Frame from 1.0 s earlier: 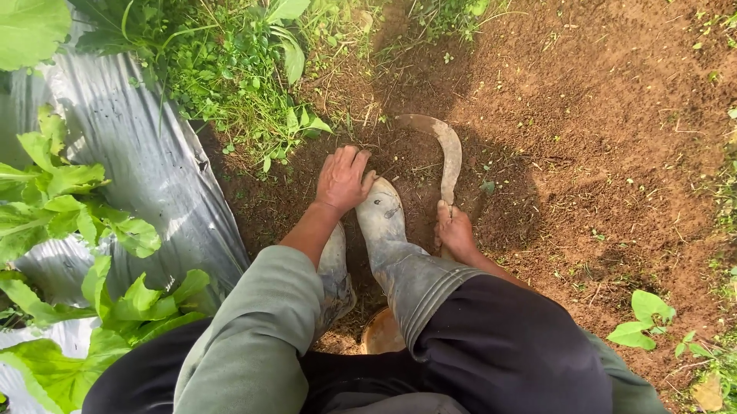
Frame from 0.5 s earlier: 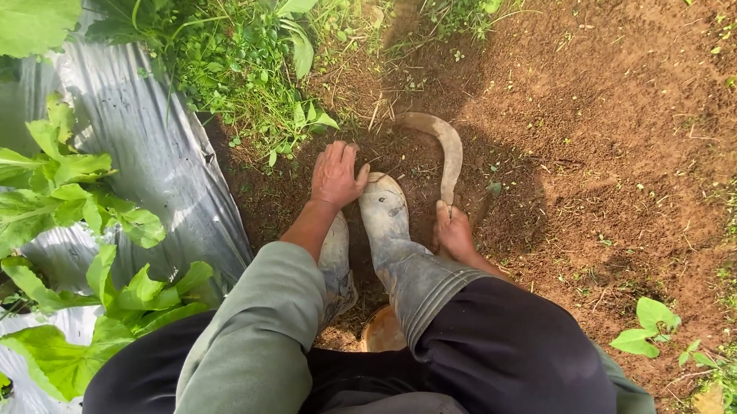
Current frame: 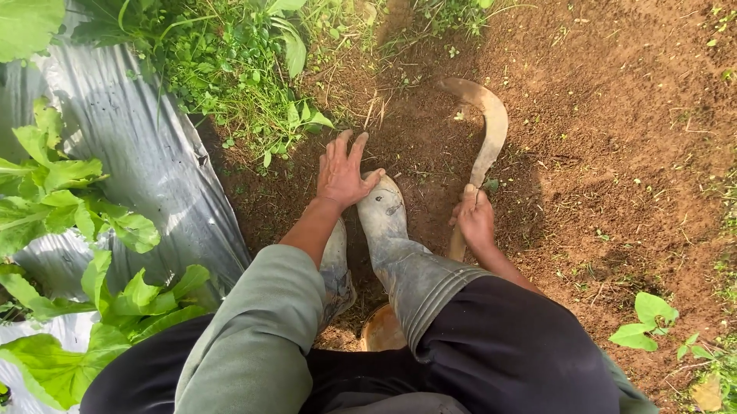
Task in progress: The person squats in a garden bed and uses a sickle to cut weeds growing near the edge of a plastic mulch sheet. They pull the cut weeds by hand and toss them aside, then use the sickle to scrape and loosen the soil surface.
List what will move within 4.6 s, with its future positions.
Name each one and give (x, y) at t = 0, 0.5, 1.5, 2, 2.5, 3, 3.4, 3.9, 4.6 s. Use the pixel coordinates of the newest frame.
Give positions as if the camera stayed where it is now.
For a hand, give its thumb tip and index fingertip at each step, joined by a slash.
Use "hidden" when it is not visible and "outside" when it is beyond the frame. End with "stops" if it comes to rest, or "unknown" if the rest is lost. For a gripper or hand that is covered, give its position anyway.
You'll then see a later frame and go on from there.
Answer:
curved sickle with wooden handle: (481, 168) (489, 155) (489, 155) (489, 155) (489, 155) (489, 155) (489, 155) (489, 155) (486, 170)
left hand: (381, 172)/(364, 138) (393, 166)/(391, 131) (392, 155)/(397, 145) (297, 86)/(289, 50) (376, 142)/(373, 133) (354, 140)/(350, 131) (377, 160)/(376, 149) (377, 160)/(376, 152) (390, 166)/(389, 155)
right hand: (465, 189)/(459, 206) (459, 109)/(462, 93) (402, 162)/(403, 145) (391, 96)/(384, 87) (405, 162)/(414, 165) (396, 117)/(393, 109) (416, 167)/(418, 166) (395, 107)/(385, 103) (455, 215)/(480, 211)

